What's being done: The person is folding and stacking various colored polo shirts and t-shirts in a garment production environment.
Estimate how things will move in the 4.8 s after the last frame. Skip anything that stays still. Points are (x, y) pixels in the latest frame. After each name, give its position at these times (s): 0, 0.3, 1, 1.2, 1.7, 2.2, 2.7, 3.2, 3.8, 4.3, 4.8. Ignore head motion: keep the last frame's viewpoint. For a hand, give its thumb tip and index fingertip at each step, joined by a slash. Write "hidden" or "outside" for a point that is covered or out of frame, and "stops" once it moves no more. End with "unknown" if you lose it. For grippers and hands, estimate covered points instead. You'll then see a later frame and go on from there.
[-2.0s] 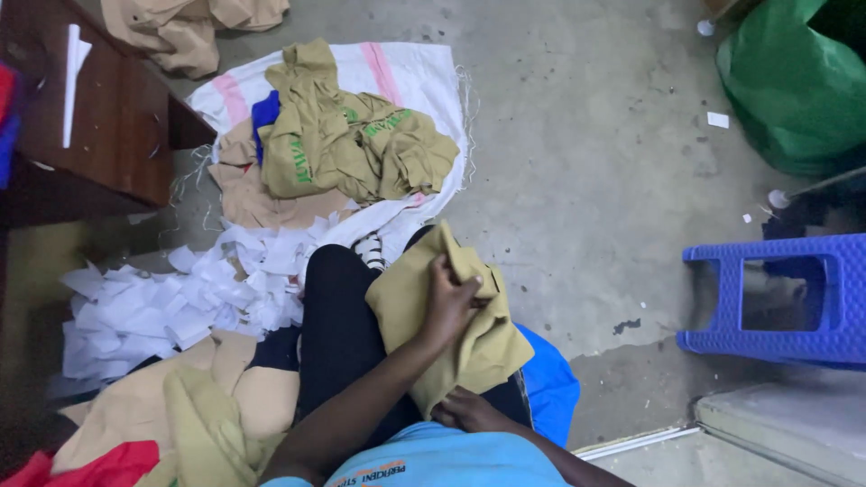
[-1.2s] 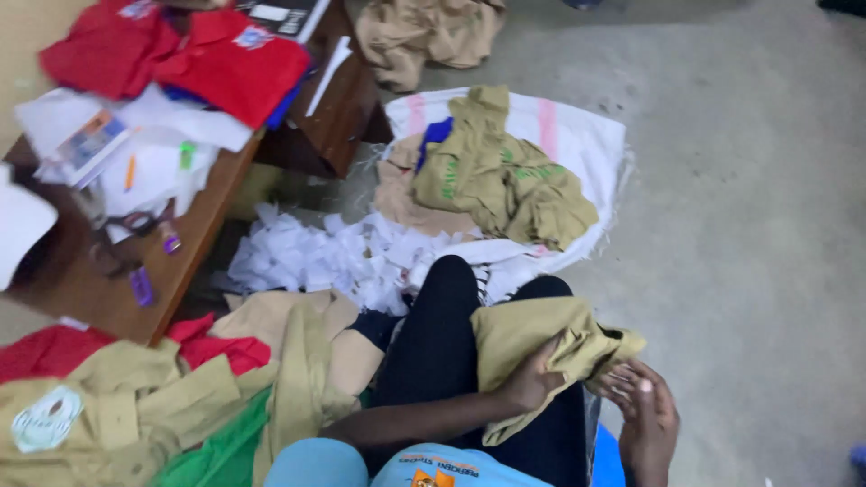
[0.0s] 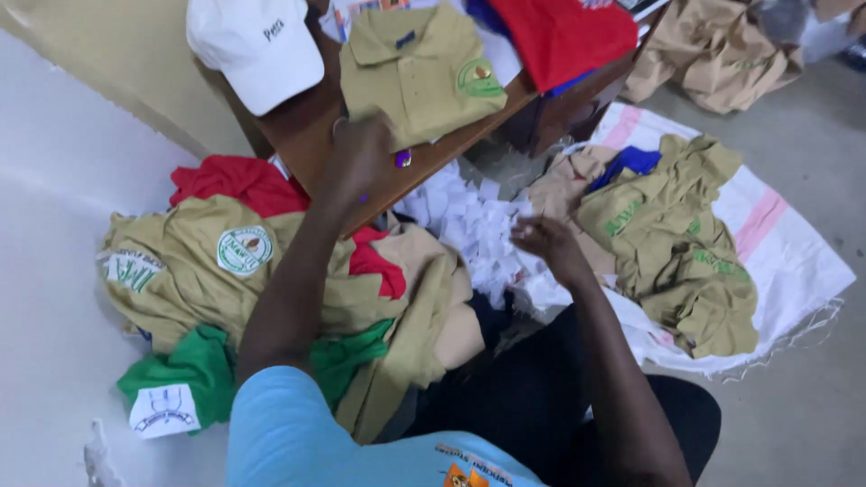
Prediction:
khaki polo shirt with green logo: (417, 74) (431, 100) stops
khaki polo shirt with green JUWAMI lettering: (406, 345) (399, 361) (665, 426) (657, 405) outside outside (718, 440) (675, 431) (734, 448) (721, 457) (670, 443)
left hand: (385, 146)/(379, 145) (438, 367)/(432, 365) (621, 438)/(653, 398) (604, 406)/(619, 387) outside/(743, 456) outside/(643, 461) (584, 287)/(605, 278) (625, 400)/(643, 354) (658, 454)/(653, 432) (625, 411)/(656, 400) (587, 414)/(600, 402)
right hand: (524, 232)/(522, 219) (521, 360)/(520, 354) (801, 461)/(737, 414) (707, 456)/(748, 459) outside outside outside outside outside outside outside

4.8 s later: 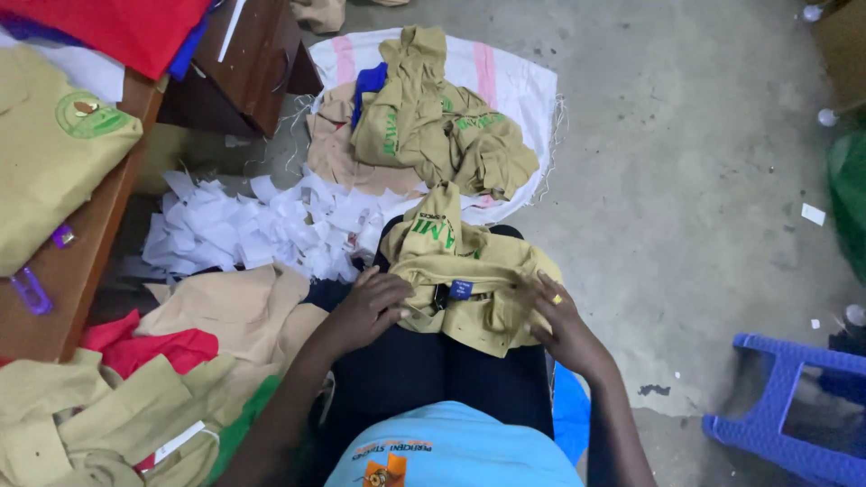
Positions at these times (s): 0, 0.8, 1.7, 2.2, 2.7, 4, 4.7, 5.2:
khaki polo shirt with green JUWAMI lettering: (467, 277) (473, 270) (478, 273) (477, 284) (473, 273) (449, 273) (405, 68) (383, 213)
left hand: (404, 306)/(410, 290) (466, 301)/(461, 311) (457, 324)/(446, 321) (461, 333)/(446, 341) (469, 335)/(466, 317) (323, 259)/(328, 254) (129, 40)/(143, 5) (363, 353)/(351, 353)
right hand: (525, 322)/(519, 297) (478, 327)/(468, 326) (454, 325)/(461, 313) (458, 336)/(465, 326) (468, 309)/(474, 306) (485, 337)/(483, 315) outside (516, 56)/(509, 53)

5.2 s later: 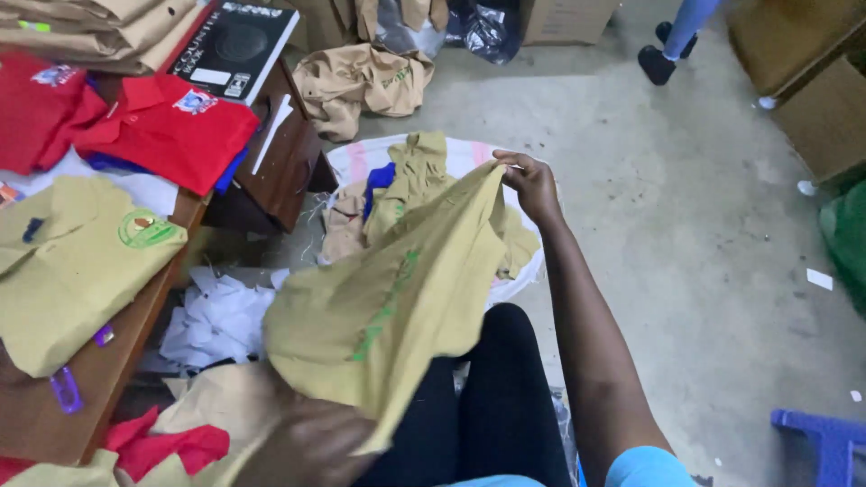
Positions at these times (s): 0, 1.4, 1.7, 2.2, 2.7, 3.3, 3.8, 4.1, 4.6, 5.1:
khaki polo shirt with green JUWAMI lettering: (392, 304) (465, 405) (458, 412) (452, 403) (471, 405) (463, 398) (448, 404) (454, 407) (442, 368) (449, 369)
left hand: (373, 444)/(362, 444) (343, 458)/(362, 443) (302, 427)/(316, 398) (263, 433)/(279, 408) (322, 454)/(333, 445) (347, 434)/(354, 429) (298, 460)/(316, 438) (261, 415)/(271, 395) (267, 386)/(267, 371) (288, 367)/(288, 361)
right hand: (504, 166)/(497, 163) outside outside outside outside outside outside outside (602, 341)/(582, 330) (583, 406)/(572, 403)

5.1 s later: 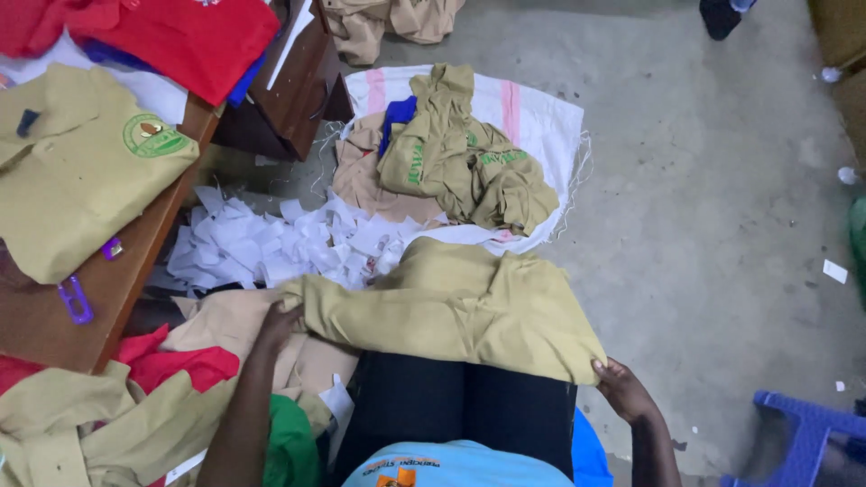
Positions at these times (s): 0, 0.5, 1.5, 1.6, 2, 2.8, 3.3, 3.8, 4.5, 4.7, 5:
khaki polo shirt with green JUWAMI lettering: (460, 314) (440, 280) (466, 327) (460, 326) (461, 328) (460, 317) (461, 344) (462, 331) (457, 343) stops
left hand: (297, 297)/(298, 292) (251, 219)/(254, 222) (528, 284)/(524, 283) (549, 313)/(551, 303) (485, 380)/(504, 386) (386, 250)/(384, 243) (348, 324)/(352, 314) (518, 372)/(529, 353) (525, 318)/(519, 308) (521, 318)/(513, 305) (391, 329)/(395, 326)
right hand: (590, 361)/(580, 358) (633, 285)/(626, 290) (569, 344)/(539, 359) (582, 347)/(542, 362) (576, 356)/(580, 360) (571, 238)/(576, 222) (577, 356)/(574, 331) (587, 370)/(577, 364) (558, 296)/(562, 309) (564, 310)/(569, 309) (553, 302)/(554, 283)

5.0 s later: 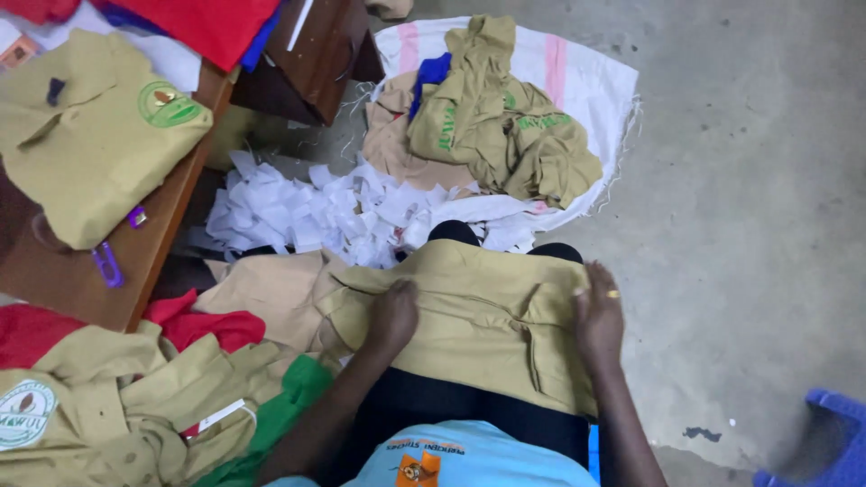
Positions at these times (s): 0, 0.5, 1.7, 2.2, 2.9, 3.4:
khaki polo shirt with green JUWAMI lettering: (474, 322) (475, 315) (483, 326) (490, 330) (533, 335) (536, 318)
left hand: (411, 304)/(416, 301) (383, 355)/(379, 322) (444, 274)/(447, 250) (399, 296)/(397, 264) (607, 334)/(594, 307) (573, 371)/(594, 332)
right hand: (583, 289)/(586, 268) (408, 283)/(422, 256) (487, 331)/(512, 296) (437, 332)/(458, 288) (540, 423)/(517, 416) (607, 352)/(598, 339)

